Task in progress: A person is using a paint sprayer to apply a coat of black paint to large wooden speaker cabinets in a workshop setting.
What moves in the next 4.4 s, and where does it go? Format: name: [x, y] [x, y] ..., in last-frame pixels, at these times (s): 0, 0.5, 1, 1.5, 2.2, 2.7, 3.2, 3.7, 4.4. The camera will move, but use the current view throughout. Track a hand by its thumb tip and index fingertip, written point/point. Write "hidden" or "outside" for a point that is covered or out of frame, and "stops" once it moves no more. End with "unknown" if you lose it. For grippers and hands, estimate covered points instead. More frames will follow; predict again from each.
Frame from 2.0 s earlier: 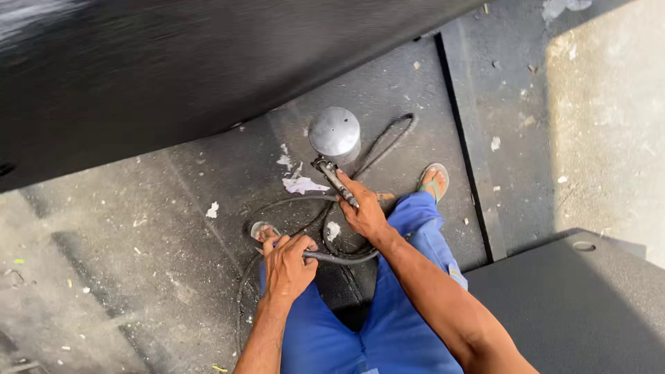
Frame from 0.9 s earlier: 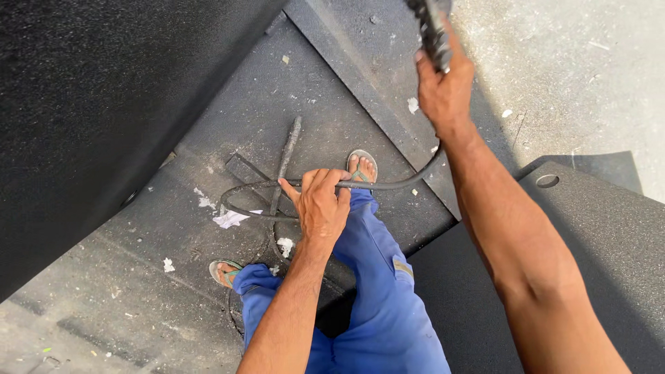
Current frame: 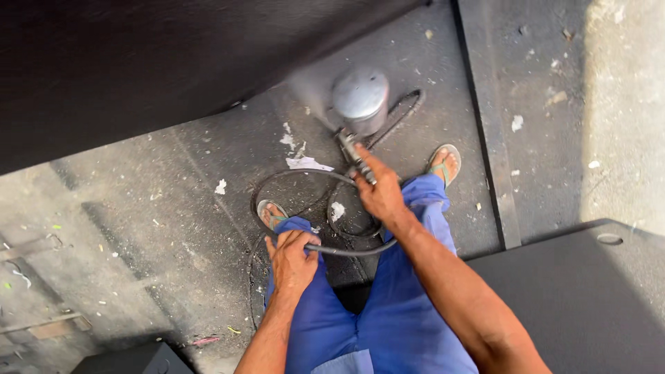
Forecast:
metal paint spray gun with cup: [353, 133] [287, 150] [496, 62] outside [626, 27] [341, 137] [251, 159] [536, 45] outside
black air hose: [332, 251] [303, 266] [431, 205] [580, 140] [498, 202] [320, 288] [278, 302] [451, 223] outside
left hand: [313, 252]/[319, 246] [284, 269]/[292, 260] [403, 203]/[413, 195] [550, 140]/[560, 132] [468, 202]/[470, 196] [306, 288]/[305, 279] [268, 304]/[268, 295] [423, 224]/[431, 215] [654, 135]/[661, 123]
right hand: [352, 174]/[355, 147] [304, 193]/[300, 164] [484, 116]/[496, 83] outside [587, 88]/[616, 49] [342, 182]/[346, 151] [268, 200]/[263, 171] [515, 103]/[531, 67] outside

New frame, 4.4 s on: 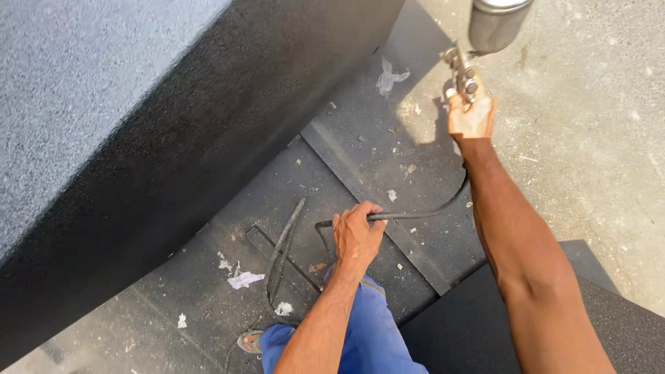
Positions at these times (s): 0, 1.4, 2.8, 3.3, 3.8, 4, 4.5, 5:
metal paint spray gun with cup: [470, 60] [143, 324] [317, 199] outside [214, 265] [331, 177] outside [257, 245]
black air hose: [395, 216] outside [298, 371] outside outside [328, 354] [421, 268] outside
left hand: [380, 222]/[381, 214] outside [282, 371]/[276, 367] outside outside [308, 352]/[299, 351] [420, 297]/[392, 276] outside
right hand: [447, 96]/[452, 81] [169, 355]/[154, 330] [315, 245]/[323, 212] outside [235, 309]/[225, 279] [334, 227]/[338, 197] [517, 65]/[529, 43] [260, 306]/[267, 259]

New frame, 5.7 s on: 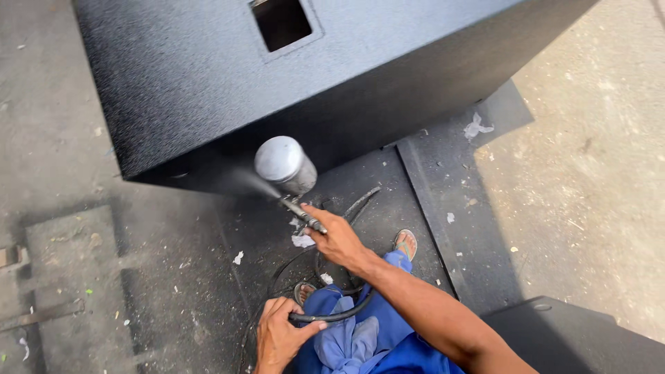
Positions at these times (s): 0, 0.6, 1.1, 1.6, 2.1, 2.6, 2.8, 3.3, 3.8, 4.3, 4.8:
metal paint spray gun with cup: [293, 195] [605, 88] [583, 80] [275, 203] [320, 168] [626, 61] outside [585, 68] [266, 196] [297, 155] outside
black air hose: [318, 318] [512, 223] [479, 235] [295, 341] [340, 304] [540, 206] [584, 174] [504, 229] [294, 343] [334, 306] [555, 197]
left hand: [324, 325]/[299, 318] [518, 226]/[483, 216] [484, 243]/[452, 229] [299, 347]/[274, 341] [342, 309]/[315, 298] [545, 200]/[513, 180] [590, 169]/[551, 152] [495, 234]/[465, 217] [292, 346]/[268, 335] [333, 311]/[307, 300] [557, 197]/[516, 179]
right hand: [305, 231]/[301, 204] [568, 131]/[582, 114] [549, 120]/[564, 104] [286, 245]/[282, 216] [332, 212]/[328, 181] [592, 115]/[606, 93] outside [555, 114]/[565, 95] [277, 240]/[273, 207] [315, 201]/[305, 169] [622, 69]/[632, 58]

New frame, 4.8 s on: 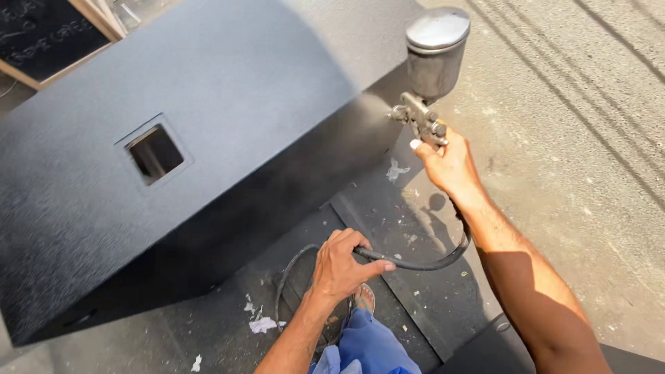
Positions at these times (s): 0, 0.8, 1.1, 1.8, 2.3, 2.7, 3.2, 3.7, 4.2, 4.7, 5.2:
metal paint spray gun with cup: [425, 102] [327, 171] [102, 347] [246, 306] [252, 292] [310, 243] [395, 187] [372, 206] [265, 289] [285, 265] [392, 184]
black air hose: [397, 263] [332, 335] outside outside outside [304, 324] [371, 259] [359, 287] outside [301, 360] [376, 267]
left hand: [393, 266]/[365, 254] [334, 345]/[305, 331] outside outside outside [303, 331]/[288, 330] [366, 262]/[359, 262] [355, 291]/[347, 293] outside [295, 367]/[288, 373] [372, 270]/[361, 272]
right hand: [415, 147]/[420, 137] [330, 216]/[336, 185] outside/[125, 350] [248, 338]/[249, 314] [254, 314]/[255, 297] [309, 263]/[312, 250] [390, 198]/[397, 188] [369, 224]/[374, 212] [271, 305]/[270, 295] [291, 287]/[292, 271] [385, 202]/[390, 189]

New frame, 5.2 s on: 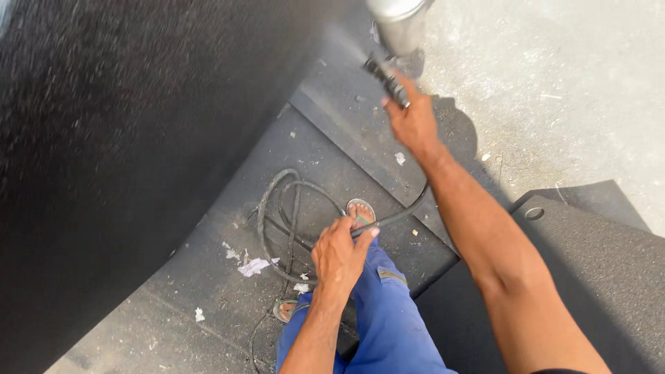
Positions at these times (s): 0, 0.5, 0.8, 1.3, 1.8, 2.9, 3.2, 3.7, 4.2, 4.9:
metal paint spray gun with cup: [387, 62] [405, 50] [291, 192] [157, 336] [272, 196] [319, 309] outside outside outside outside
black air hose: [379, 223] [387, 235] [321, 347] outside [310, 353] outside outside outside outside outside
left hand: [373, 231]/[357, 233] [383, 245]/[366, 245] [320, 355]/[309, 357] outside [306, 362]/[296, 361] outside outside outside outside [364, 313]/[357, 324]
right hand: [378, 103]/[384, 73] [395, 90]/[406, 63] [301, 230]/[300, 202] [185, 360]/[171, 339] [284, 233]/[282, 206] [309, 352]/[301, 332] outside outside outside outside

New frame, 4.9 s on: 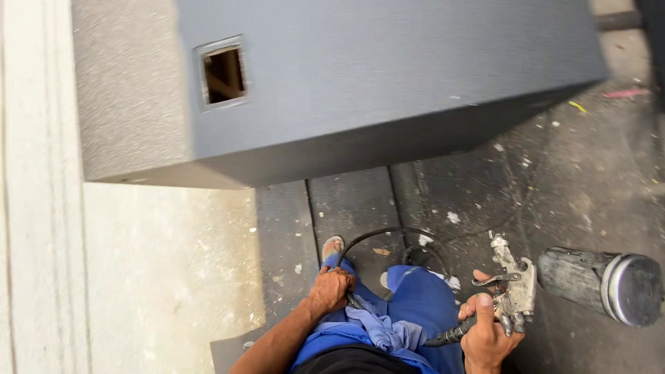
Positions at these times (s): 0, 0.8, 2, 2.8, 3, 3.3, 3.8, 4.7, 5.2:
metal paint spray gun with cup: [535, 280] [389, 253] outside outside outside outside outside outside outside
black air hose: [355, 303] [294, 335] [12, 307] outside outside outside outside [12, 181] [52, 160]
left hand: [340, 297]/[350, 291] [286, 326]/[294, 314] [73, 300]/[100, 285] outside outside outside outside/[57, 161] outside/[29, 192] [70, 88]/[96, 104]
right hand: [486, 290]/[476, 277] [365, 278]/[359, 267] outside outside outside outside outside outside outside

